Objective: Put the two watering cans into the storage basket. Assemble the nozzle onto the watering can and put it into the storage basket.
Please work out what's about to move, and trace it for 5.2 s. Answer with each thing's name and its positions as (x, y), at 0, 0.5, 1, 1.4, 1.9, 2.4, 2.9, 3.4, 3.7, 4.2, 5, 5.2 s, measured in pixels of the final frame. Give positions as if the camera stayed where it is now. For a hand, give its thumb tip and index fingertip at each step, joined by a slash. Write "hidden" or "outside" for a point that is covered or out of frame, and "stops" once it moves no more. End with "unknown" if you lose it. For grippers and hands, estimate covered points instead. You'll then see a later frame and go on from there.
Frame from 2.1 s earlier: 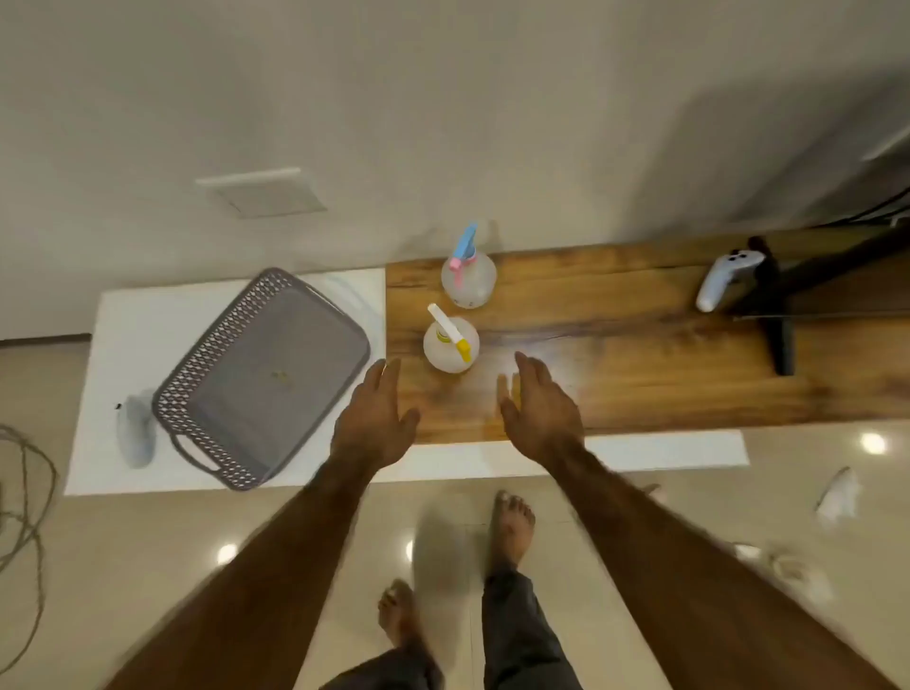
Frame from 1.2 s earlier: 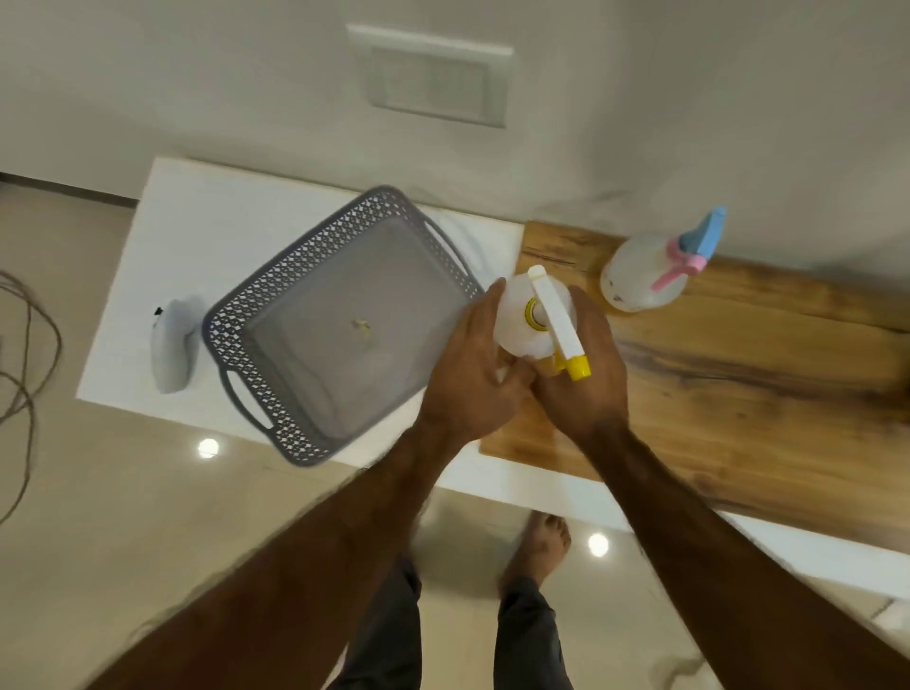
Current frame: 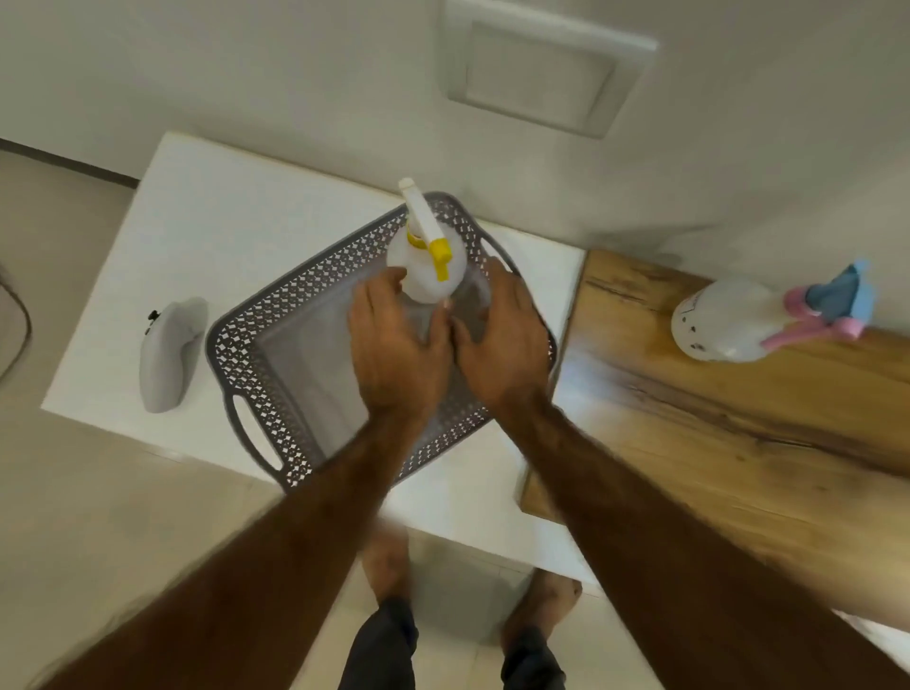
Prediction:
spray bottle with blue head and pink trigger: (739, 319) (739, 319) (745, 322) (742, 326) (574, 316) (469, 338) (474, 319) (515, 358) hidden hidden hidden hidden
translucent off-white bottle body: hidden hidden hidden hidden hidden hidden hidden (715, 632) (715, 632) (715, 632) (704, 634) (679, 640)
left hand: (451, 308)/(417, 283) (669, 344)/(656, 315) (753, 364)/(718, 288) (739, 359)/(714, 288) (619, 354)/(533, 285) (497, 353)/(444, 342) (512, 331)/(450, 332) (600, 456)/(571, 426) (832, 687)/(818, 650) outside (706, 673)/(692, 613) (677, 680)/(676, 621)
right hand: (457, 311)/(493, 260) (671, 385)/(698, 374) (717, 356)/(772, 316) (708, 356)/(749, 311) (550, 368)/(578, 292) (484, 386)/(493, 314) (504, 362)/(512, 313) (614, 462)/(636, 423) outside/(853, 655) outside outside outside

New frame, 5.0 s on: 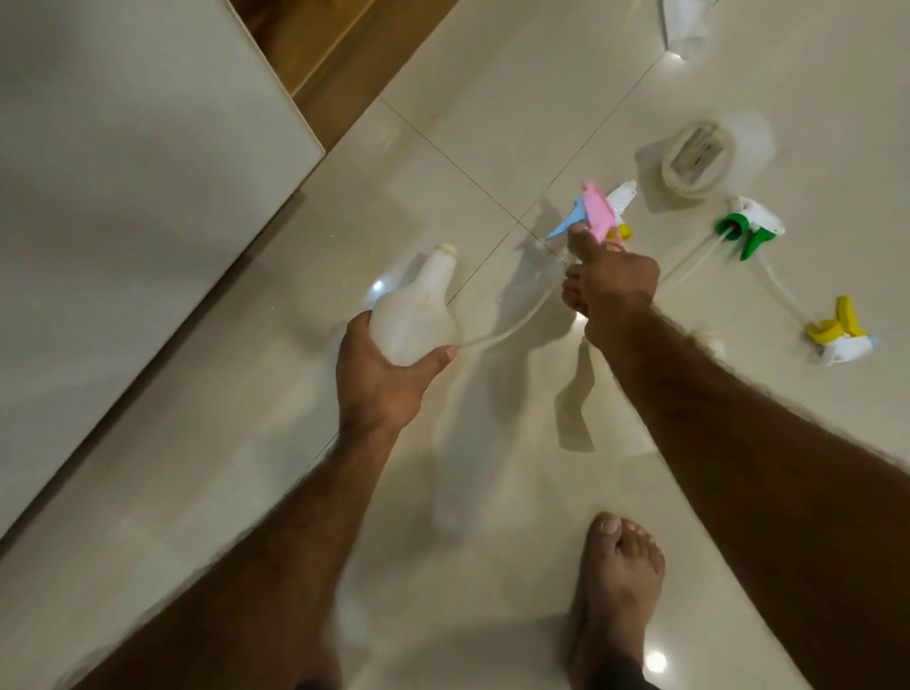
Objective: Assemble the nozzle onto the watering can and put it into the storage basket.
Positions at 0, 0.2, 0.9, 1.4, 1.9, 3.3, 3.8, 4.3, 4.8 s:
translucent off-white bottle body: (414, 316) (399, 364) (417, 367) (405, 382) (425, 371) (474, 362) (476, 373) (501, 366) (512, 375)
pink spray nozzle with blue trigger: (593, 215) (646, 153) (611, 140) (630, 127) (582, 179) (558, 259) (571, 280) (594, 279) (589, 268)
left hand: (454, 354)/(378, 317) (440, 409)/(366, 357) (448, 420)/(381, 348) (436, 430)/(369, 360) (457, 421)/(391, 349) (465, 338)/(390, 331) (427, 347)/(468, 374) (469, 371)/(471, 377) (486, 362)/(471, 374)
right hand: (568, 233)/(577, 261) (609, 176)/(614, 202) (579, 170)/(587, 212) (591, 162)/(617, 191) (556, 202)/(550, 235) (527, 292)/(529, 304) (537, 305)/(535, 317) (554, 300)/(550, 315) (552, 298)/(543, 310)

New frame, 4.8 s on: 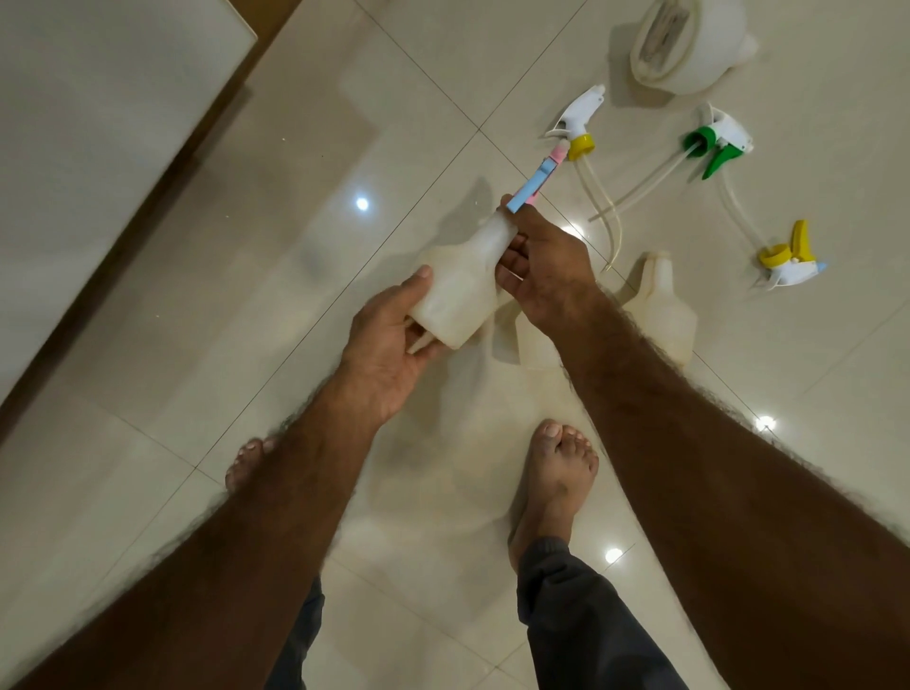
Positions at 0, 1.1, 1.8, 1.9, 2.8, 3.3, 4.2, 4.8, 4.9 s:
translucent off-white bottle body: (459, 287) (431, 274) (363, 328) (326, 359) hidden hidden hidden hidden hidden
pink spray nozzle with blue trigger: (537, 179) (520, 173) (505, 229) (454, 201) hidden hidden hidden hidden hidden
left hand: (428, 271)/(422, 286) (451, 283)/(378, 268) (393, 407)/(304, 307) (370, 432)/(264, 342) unknown
right hand: (499, 210)/(495, 223) (486, 192)/(474, 206) (429, 235)/(440, 249) (379, 230)/(394, 242) unknown

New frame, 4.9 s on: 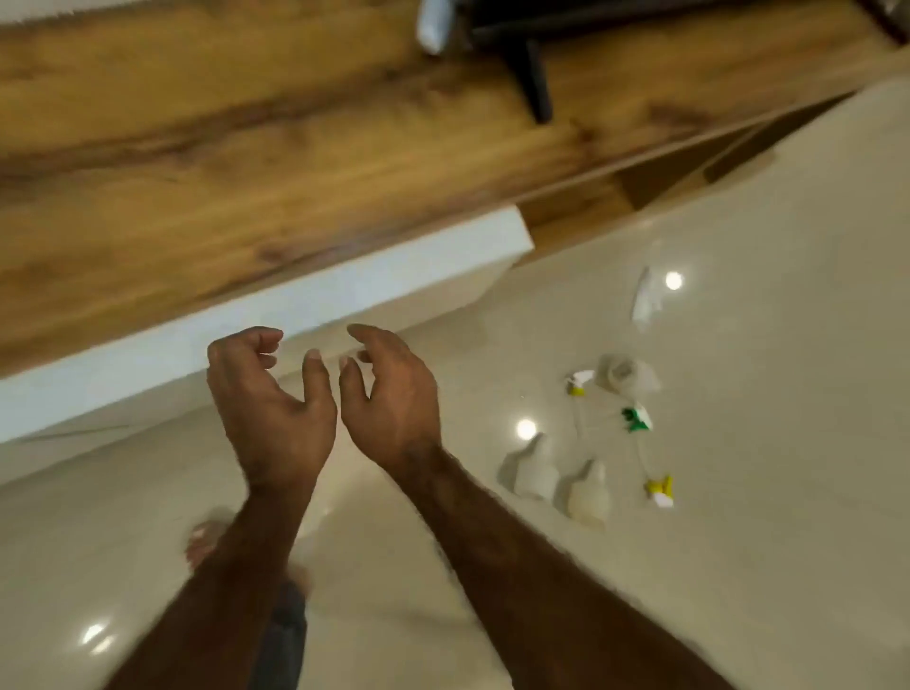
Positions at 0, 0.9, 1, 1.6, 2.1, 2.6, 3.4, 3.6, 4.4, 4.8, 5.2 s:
translucent white bottle body: (536, 471) (536, 471) (543, 469) (492, 487) (492, 479) (503, 470) (497, 464) (496, 462) (507, 461) stops
white spray nozzle with yellow collar: (580, 381) (580, 381) (581, 380) (569, 375) (554, 380) (552, 394) (543, 410) (542, 408) (547, 421) (550, 420) (553, 416)
left hand: (310, 358)/(278, 346) (556, 489)/(507, 481) (559, 485)/(513, 480) (495, 504)/(479, 484) (492, 494)/(479, 472) (504, 481)/(489, 462) (497, 475)/(486, 462) (497, 471)/(486, 459) (498, 464)/(496, 465) (501, 463)/(500, 463) (520, 465)/(499, 452)
right hand: (350, 361)/(351, 329) (589, 450)/(588, 446) (584, 446)/(584, 443) (572, 435)/(566, 436) (561, 444)/(555, 442) (538, 444)/(536, 453) (532, 418)/(532, 437) (534, 403)/(535, 419) (536, 425)/(534, 427) stops

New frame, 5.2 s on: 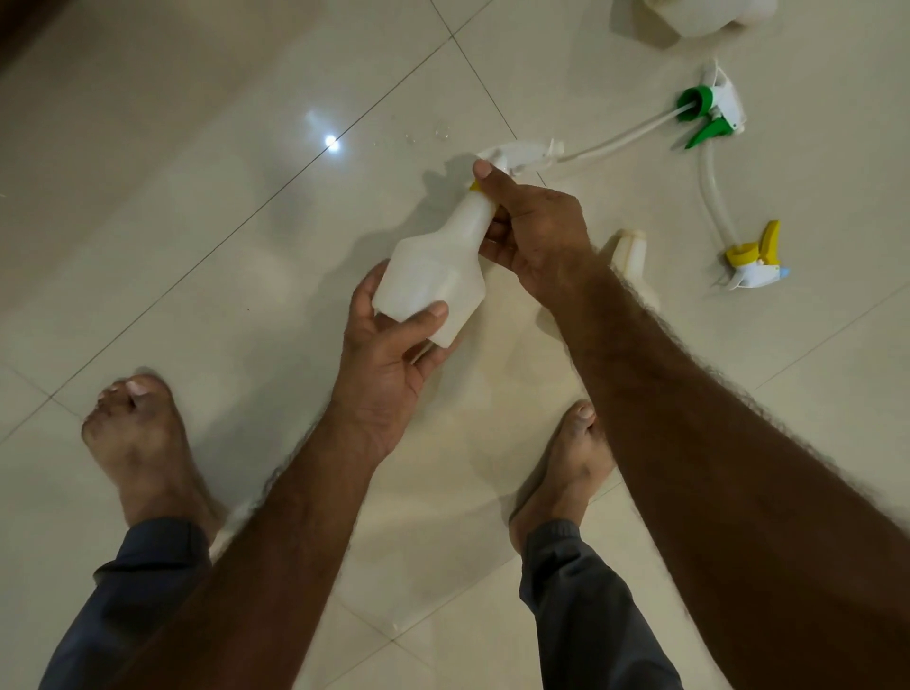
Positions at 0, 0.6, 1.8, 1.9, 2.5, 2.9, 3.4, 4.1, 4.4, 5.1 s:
translucent white bottle body: (434, 279) (436, 288) (455, 279) (450, 283) (434, 297) (203, 271) hidden hidden hidden hidden
white spray nozzle with yellow collar: (512, 158) (509, 174) (532, 164) (526, 167) (496, 131) hidden hidden hidden hidden hidden
left hand: (433, 293)/(405, 271) (375, 237)/(428, 283) (416, 255)/(448, 280) (397, 251)/(465, 291) (463, 313)/(416, 264) (221, 159)/(228, 139) unknown
right hand: (473, 174)/(474, 197) (479, 185)/(481, 212) (512, 185)/(511, 203) (510, 186)/(508, 205) (476, 175)/(466, 218) (241, 131)/(279, 159) unknown

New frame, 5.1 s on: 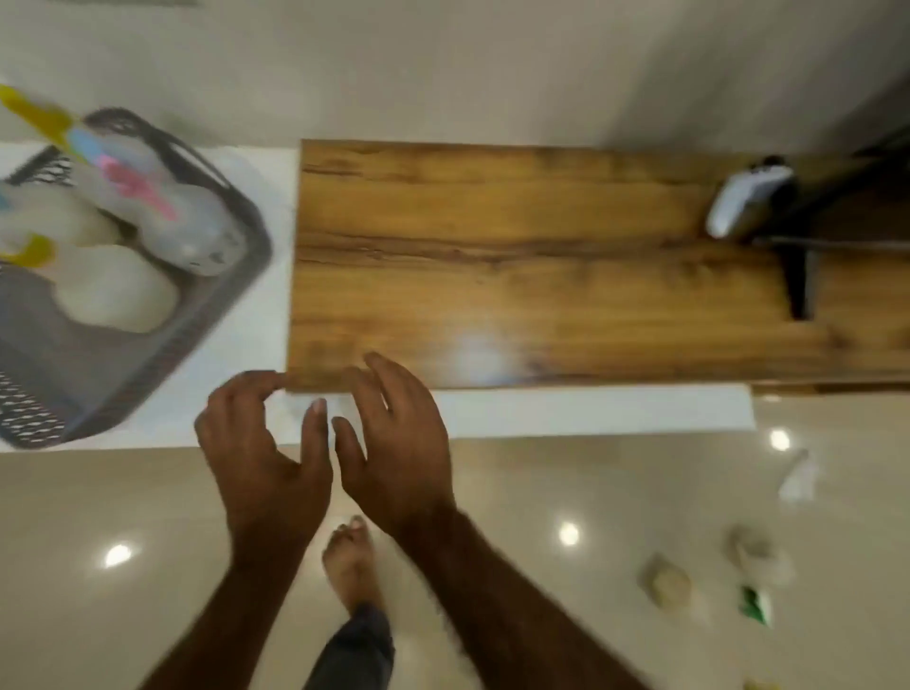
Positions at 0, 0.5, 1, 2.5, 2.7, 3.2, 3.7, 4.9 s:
translucent yellowish bottle body: (671, 586) (671, 586) (671, 586) (595, 593) (594, 597) (605, 601) (617, 606) (618, 613)
white spray nozzle with green trigger: (755, 605) (755, 605) (755, 605) (747, 627) (743, 622) (711, 615) (686, 617) (688, 615)
left hand: (337, 416)/(315, 395) (715, 590)/(713, 574) (683, 630)/(697, 566) (607, 637)/(607, 584) (605, 641)/(608, 589) (620, 649)/(615, 593) (645, 652)/(615, 597) (648, 620)/(619, 593)
right hand: (364, 427)/(373, 386) (724, 600)/(732, 579) (729, 669)/(731, 665) (741, 610)/(730, 623) (737, 605)/(724, 616) (699, 599)/(686, 606) (676, 605)/(670, 610) (675, 606)/(667, 607)

